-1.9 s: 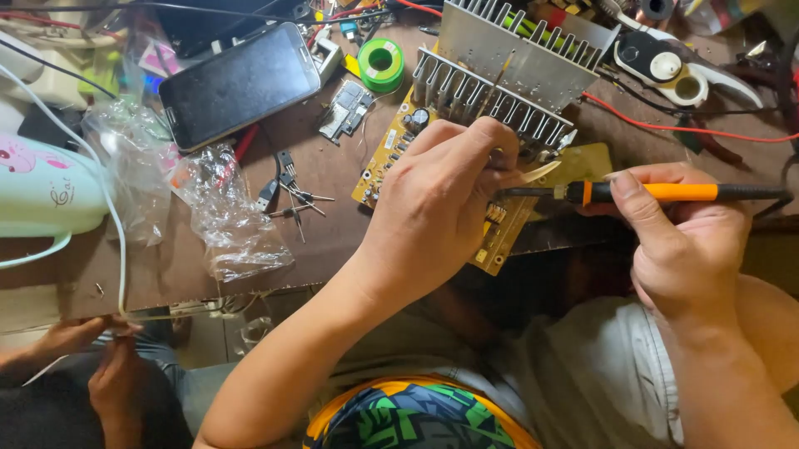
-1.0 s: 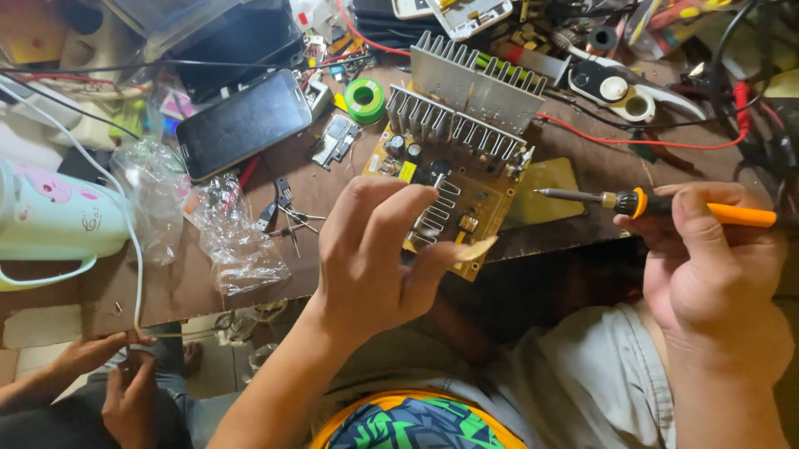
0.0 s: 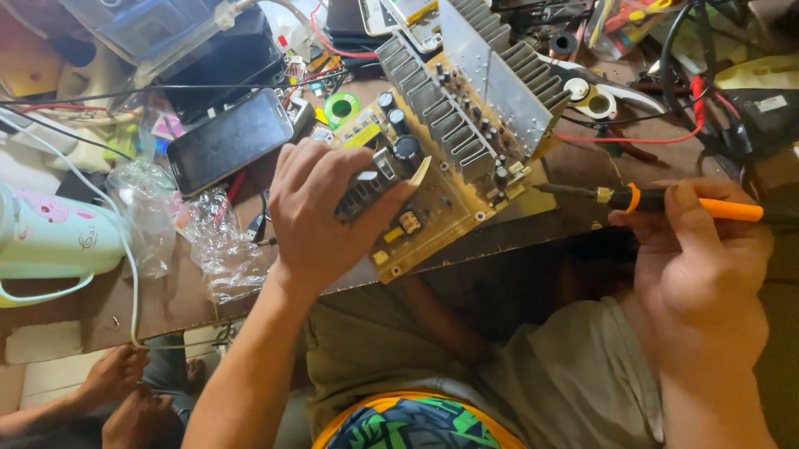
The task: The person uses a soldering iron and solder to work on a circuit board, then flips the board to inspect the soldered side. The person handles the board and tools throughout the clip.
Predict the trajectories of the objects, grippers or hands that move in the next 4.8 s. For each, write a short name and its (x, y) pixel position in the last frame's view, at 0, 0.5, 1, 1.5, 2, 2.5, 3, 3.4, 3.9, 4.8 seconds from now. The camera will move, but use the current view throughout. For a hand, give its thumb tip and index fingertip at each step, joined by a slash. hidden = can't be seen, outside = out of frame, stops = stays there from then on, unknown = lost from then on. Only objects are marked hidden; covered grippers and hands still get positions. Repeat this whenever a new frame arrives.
circuit board with metal heat sinks: (437, 150) (462, 156) (455, 152) stops
orange and black soldering iron: (674, 203) (659, 214) (615, 228) (558, 259) (528, 269) (524, 273) (520, 277) (516, 276) (505, 274) (495, 279)
metal tweezers: hidden hidden hidden (304, 253) (361, 224) (376, 268) (389, 267) (393, 264) stops
left hand: (410, 185)/(370, 167) (434, 179)/(408, 153) (430, 191)/(406, 151) (318, 228)/(359, 201) (374, 224)/(365, 222) (388, 250)/(389, 251) (406, 251)/(404, 251) stops
right hand: (678, 188)/(675, 194) (669, 199)/(662, 207) (610, 216)/(598, 208) (530, 257)/(542, 234) (499, 259)/(515, 241) (502, 267)/(515, 245) (495, 269)/(508, 248) (492, 268)/(503, 246) (481, 267)/(491, 250) (471, 271)/(477, 253)

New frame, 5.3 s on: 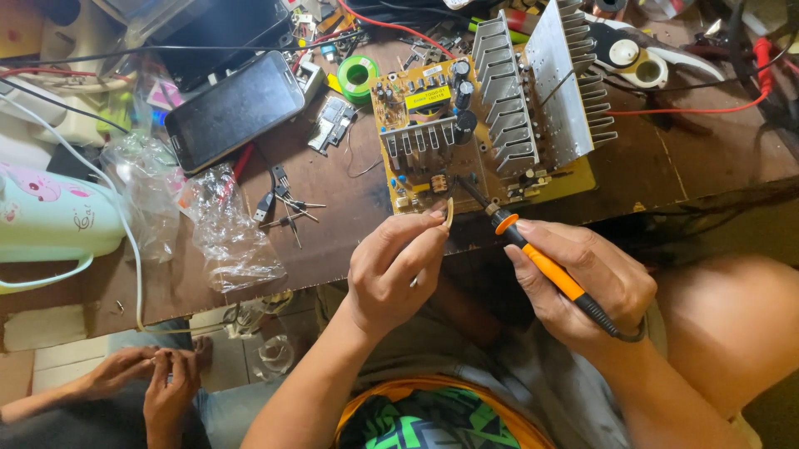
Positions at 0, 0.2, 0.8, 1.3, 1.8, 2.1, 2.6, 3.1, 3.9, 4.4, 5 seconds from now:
orange and black soldering iron: (542, 261) (542, 260) (543, 261) (547, 262) (557, 266) (558, 267) (559, 269) (574, 275) (578, 273) (573, 261) (567, 257)
metal tweezers: (428, 243) (428, 244) (426, 244) (415, 225) (411, 226) (326, 239) (317, 214) (371, 249) (433, 230) (428, 229) (426, 233)
left hand: (440, 232)/(444, 233) (438, 228)/(444, 232) (436, 229)/(442, 232) (423, 227)/(418, 231) (419, 225)/(413, 230) (343, 229)/(316, 240) (332, 206)/(322, 207) (397, 231)/(380, 226) (455, 211)/(449, 213) (450, 213)/(448, 219) (449, 214)/(446, 219)
right hand: (512, 250)/(524, 232) (513, 248)/(523, 230) (513, 249)/(523, 231) (519, 252)/(527, 231) (526, 257)/(536, 240) (526, 258)/(539, 240) (527, 255)/(539, 238) (546, 262)/(559, 244) (549, 263)/(566, 238) (542, 248)/(552, 228) (536, 244)/(545, 224)

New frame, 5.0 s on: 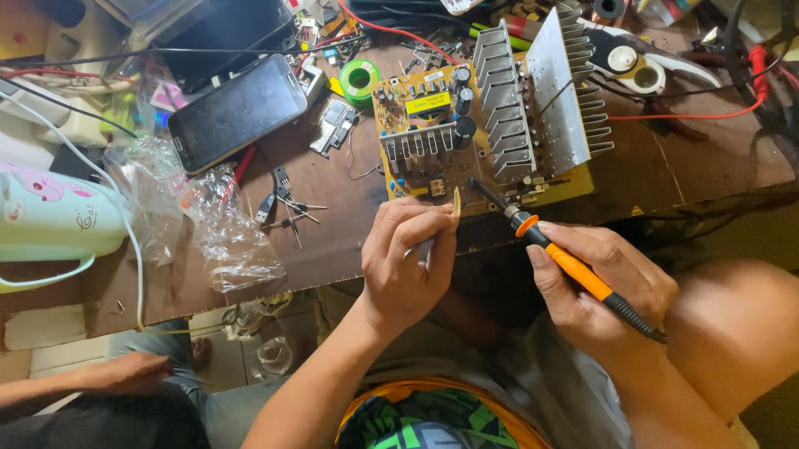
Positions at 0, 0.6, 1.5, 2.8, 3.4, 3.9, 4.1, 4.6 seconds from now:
orange and black soldering iron: (566, 261) (567, 259) (567, 258) (579, 269) (581, 270) (567, 261) stops
metal tweezers: (427, 234) (426, 234) (424, 235) (313, 224) (305, 225) (345, 229) (342, 226) (338, 226)
left hand: (450, 217)/(447, 222) (449, 218)/(446, 222) (446, 218)/(444, 223) (323, 219)/(315, 220) (309, 221)/(294, 223) (358, 218)/(344, 223) (353, 216)/(343, 221) (348, 215)/(334, 223)
right hand: (535, 247)/(544, 228) (538, 243)/(548, 224) (539, 244)/(552, 224) (548, 255)/(563, 231) (549, 257)/(564, 233) (534, 247)/(550, 228) stops

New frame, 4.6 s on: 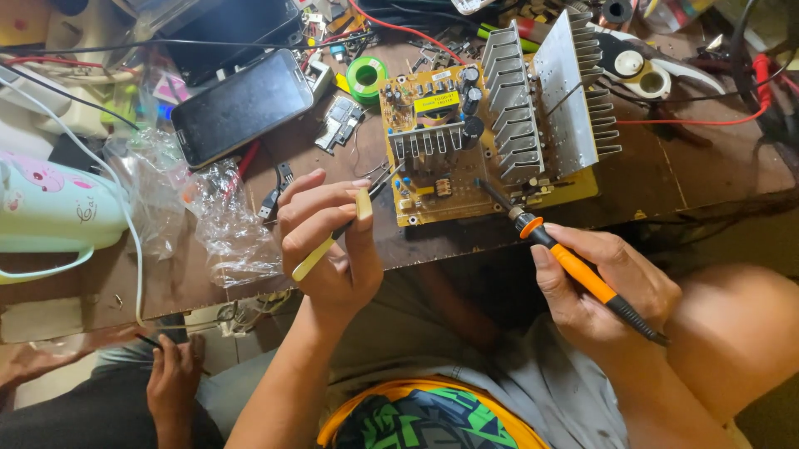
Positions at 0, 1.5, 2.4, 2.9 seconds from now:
orange and black soldering iron: (573, 263) (605, 280) (622, 277) (635, 259)
metal tweezers: (347, 223) (332, 239) (346, 213) (385, 165)
left hand: (358, 212)/(344, 219) (340, 227)/(324, 239) (372, 216)/(361, 195) (379, 165)/(392, 138)
right hand: (540, 248)/(552, 229) (576, 264)/(593, 242) (598, 262)/(612, 241) (618, 255)/(624, 233)

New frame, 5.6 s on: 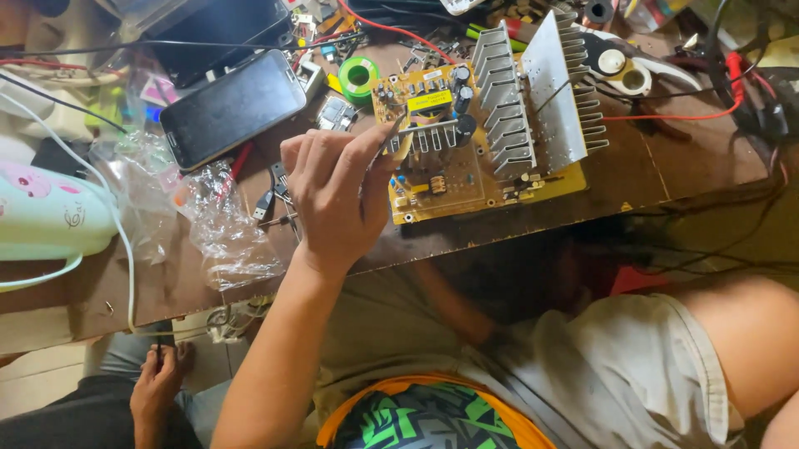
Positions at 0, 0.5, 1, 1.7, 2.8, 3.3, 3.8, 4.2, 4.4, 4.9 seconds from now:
circuit board with metal heat sinks: (484, 123) (484, 123) (484, 123) (484, 123) (498, 120) (533, 109) (533, 72) (522, 76) (516, 80) (502, 104)
metal tweezers: (387, 143) (382, 146) (532, 247) (722, 186) (717, 176) (736, 170) (690, 194) (691, 197) (694, 194) (697, 201)
left hand: (397, 155)/(394, 123) (395, 157)/(393, 122) (516, 232)/(528, 204) (453, 161)/(422, 78) (453, 186)/(433, 166) (437, 132)/(413, 117) (442, 106)/(418, 107) (447, 115)/(419, 115) (455, 128)/(424, 121) (468, 149)/(446, 132)

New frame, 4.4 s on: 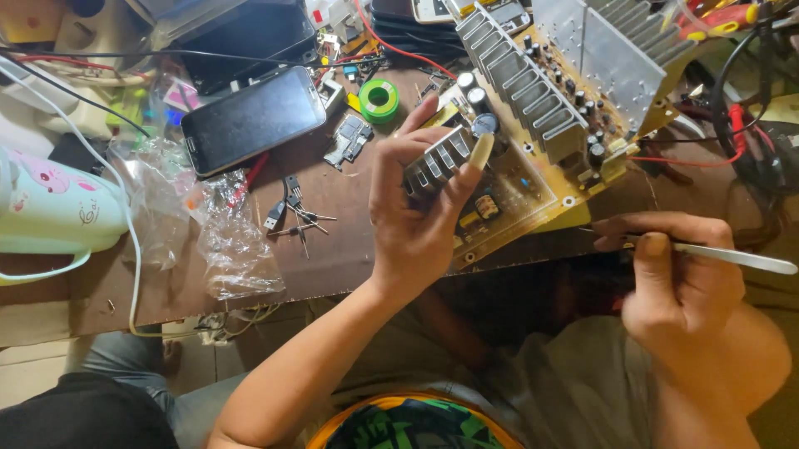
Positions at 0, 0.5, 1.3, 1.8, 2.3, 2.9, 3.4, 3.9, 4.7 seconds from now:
circuit board with metal heat sinks: (531, 125) (515, 144) (506, 163) (497, 167) stops
metal tweezers: (689, 247) (691, 255) (700, 262) (735, 226) (617, 158) hidden hidden hidden hidden
left hand: (471, 169)/(442, 160) (481, 188)/(461, 171) (477, 198)/(467, 175) (469, 192)/(463, 165) (436, 181)/(432, 154) (336, 6)/(324, 12) (403, 48)/(395, 56) (417, 62)/(409, 70) (451, 120)/(457, 135)
right hand: (652, 234)/(642, 224) (651, 239)/(642, 232) (677, 245)/(655, 241) (698, 219)/(723, 206) (604, 175)/(641, 163) (590, 153)/(605, 136) (629, 161)/(608, 142) (625, 172)/(626, 168) (599, 188)/(619, 161)

